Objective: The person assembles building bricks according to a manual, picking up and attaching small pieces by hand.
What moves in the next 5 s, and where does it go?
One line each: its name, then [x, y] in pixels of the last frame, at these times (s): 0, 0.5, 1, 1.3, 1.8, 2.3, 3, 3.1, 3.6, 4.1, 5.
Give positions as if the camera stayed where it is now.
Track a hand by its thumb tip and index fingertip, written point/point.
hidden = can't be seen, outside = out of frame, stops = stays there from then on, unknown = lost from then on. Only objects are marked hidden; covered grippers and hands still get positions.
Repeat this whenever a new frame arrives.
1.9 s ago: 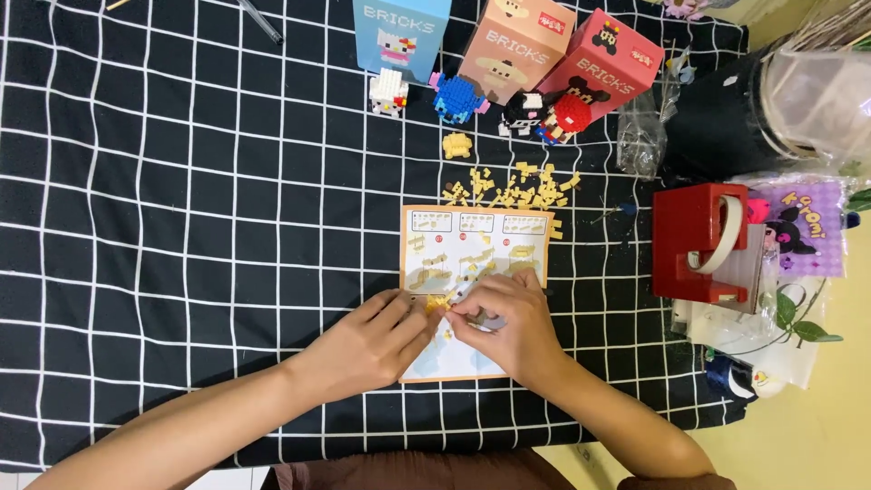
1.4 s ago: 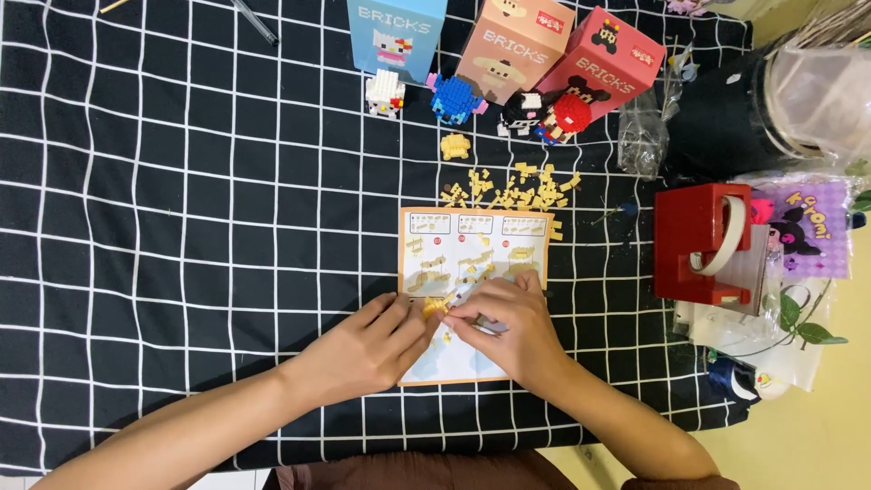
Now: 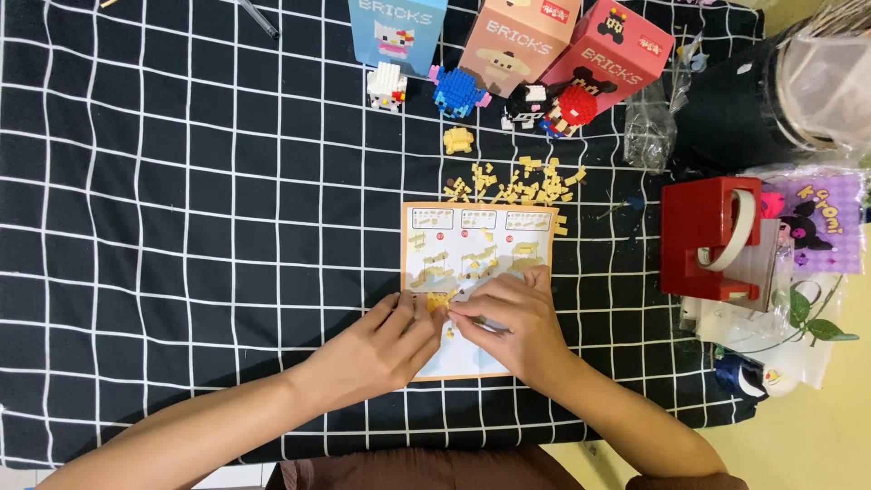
partly built yellow brick model: [437, 302] [437, 303] [436, 302] [436, 300] [436, 304] [435, 306] [433, 305] [432, 303] [432, 307] [436, 312] [441, 327]
thin pen-like tool with black end: [493, 324] [493, 324] [493, 324] [493, 325] [501, 320] [495, 318] [489, 322] [490, 324] [513, 307] [511, 309] hidden
left hand: [424, 330]/[440, 312] [421, 329]/[442, 311] [421, 328]/[442, 311] [424, 330]/[442, 309] [416, 328]/[438, 309] [415, 329]/[434, 313] [415, 329]/[434, 303] [410, 327]/[432, 305] [419, 332]/[426, 292] [417, 314]/[418, 307] [427, 315]/[438, 294]
right hand: [451, 316]/[452, 314] [453, 315]/[452, 310] [453, 316]/[452, 313] [452, 316]/[451, 312] [458, 316]/[453, 310] [449, 313]/[448, 310] [448, 310]/[449, 313] [447, 312]/[448, 313] [451, 312]/[442, 308] [445, 325]/[437, 299] [462, 310]/[452, 299]

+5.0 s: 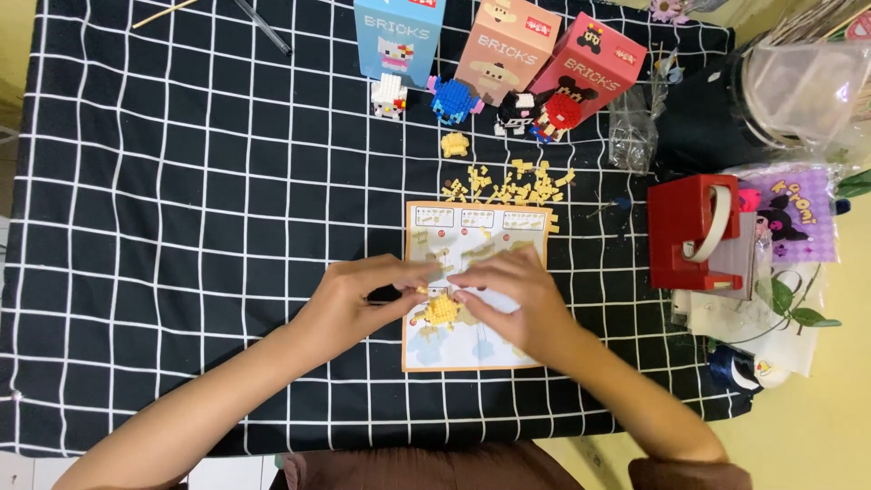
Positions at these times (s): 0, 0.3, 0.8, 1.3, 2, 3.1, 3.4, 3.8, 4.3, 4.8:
left hand: [428, 299]/[438, 279] [432, 310]/[427, 234] [439, 321]/[415, 313] [424, 317]/[419, 301] [425, 315]/[421, 299] stops
right hand: [460, 296]/[451, 285] [431, 296]/[425, 286] [436, 311]/[425, 306] [436, 294]/[426, 293] [443, 293]/[432, 296] [446, 297]/[436, 298] [444, 298]/[434, 297] [443, 298]/[435, 299] [443, 297]/[434, 298] [449, 296]/[444, 300]

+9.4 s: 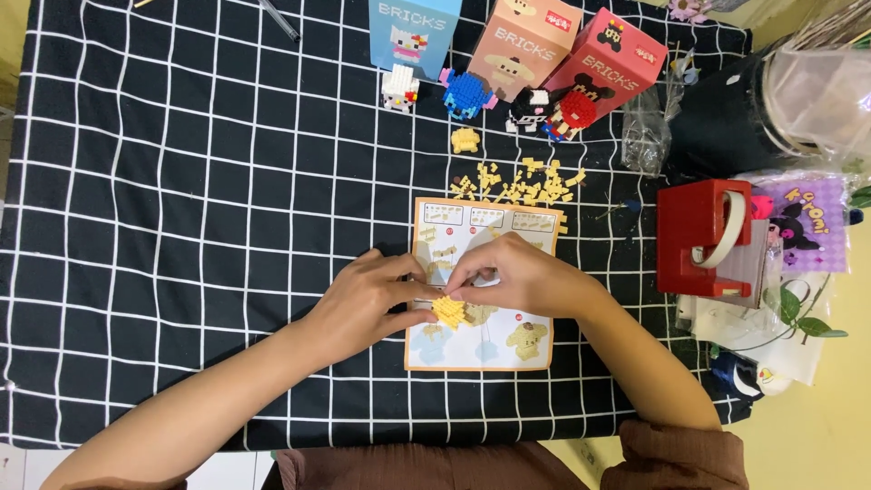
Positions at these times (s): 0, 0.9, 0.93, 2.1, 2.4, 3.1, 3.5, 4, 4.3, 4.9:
thin pen-like tool with black end: hidden hidden hidden hidden [519, 293] [519, 289] hidden hidden hidden [521, 271]
left hand: [437, 318]/[439, 296] [437, 316]/[437, 297] [437, 316]/[437, 297] [442, 330]/[442, 296] [436, 327]/[432, 294] [436, 333]/[437, 295] [432, 334]/[431, 299] [430, 332]/[430, 300] [433, 328]/[431, 295] [418, 329]/[425, 289]
right hand: [458, 296]/[447, 301] [456, 295]/[447, 302] [455, 295]/[447, 303] [508, 307]/[484, 299] [472, 343]/[469, 336] [463, 334]/[462, 331] [493, 313]/[490, 317] [503, 310]/[495, 308] [503, 312]/[493, 304] [504, 312]/[488, 283]

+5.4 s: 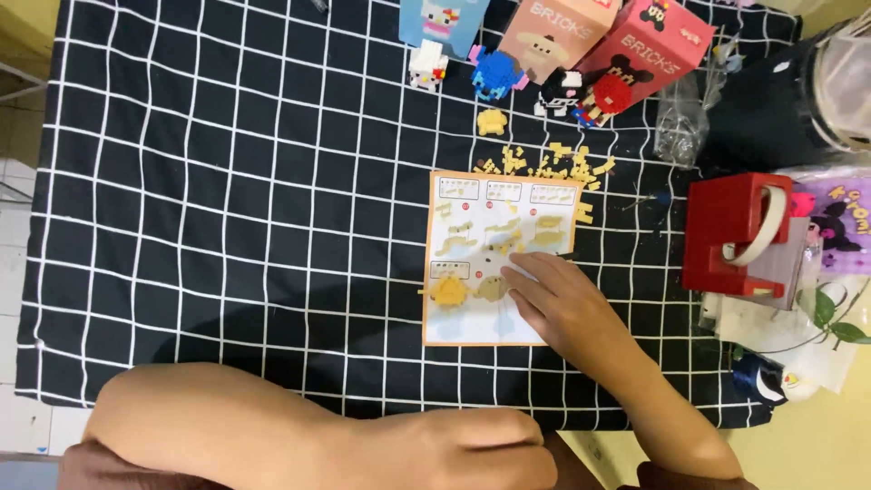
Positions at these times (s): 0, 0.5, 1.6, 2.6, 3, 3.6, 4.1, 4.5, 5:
left hand: outside [506, 444]/[447, 388] [453, 312]/[450, 283] [447, 305]/[449, 280] [448, 305]/[453, 275] [444, 306]/[449, 273] [438, 305]/[433, 286] stops
right hand: [514, 299]/[503, 273] [515, 293]/[502, 276] [509, 297]/[491, 288] [540, 286]/[537, 283] [511, 296]/[499, 286] [511, 281]/[501, 276] [473, 292]/[452, 283] [464, 291]/[445, 283] [462, 296]/[444, 284]

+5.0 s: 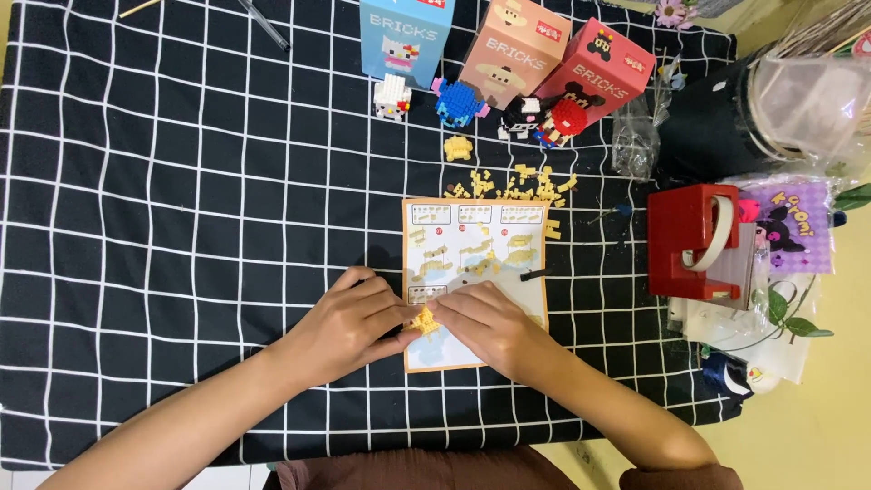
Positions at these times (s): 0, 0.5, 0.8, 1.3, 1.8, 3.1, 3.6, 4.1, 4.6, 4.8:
thin pen-like tool with black end: [504, 284] [504, 285] hidden hidden hidden [515, 316] [531, 299] [524, 290] [513, 285] [511, 284]
left hand: [417, 329]/[412, 319] [419, 330]/[416, 317] [422, 335]/[417, 313] [424, 332]/[410, 323] [424, 332]/[413, 323] [428, 335]/[428, 285] [431, 335]/[432, 276] [435, 337]/[434, 275] stops
right hand: [443, 324]/[424, 313] [443, 319]/[425, 309] [458, 313]/[450, 296] [484, 316]/[474, 317] [484, 303]/[479, 296] [485, 306]/[479, 311] [509, 324]/[509, 328] [501, 325]/[497, 324] [479, 337]/[471, 329] [470, 349]/[450, 328]

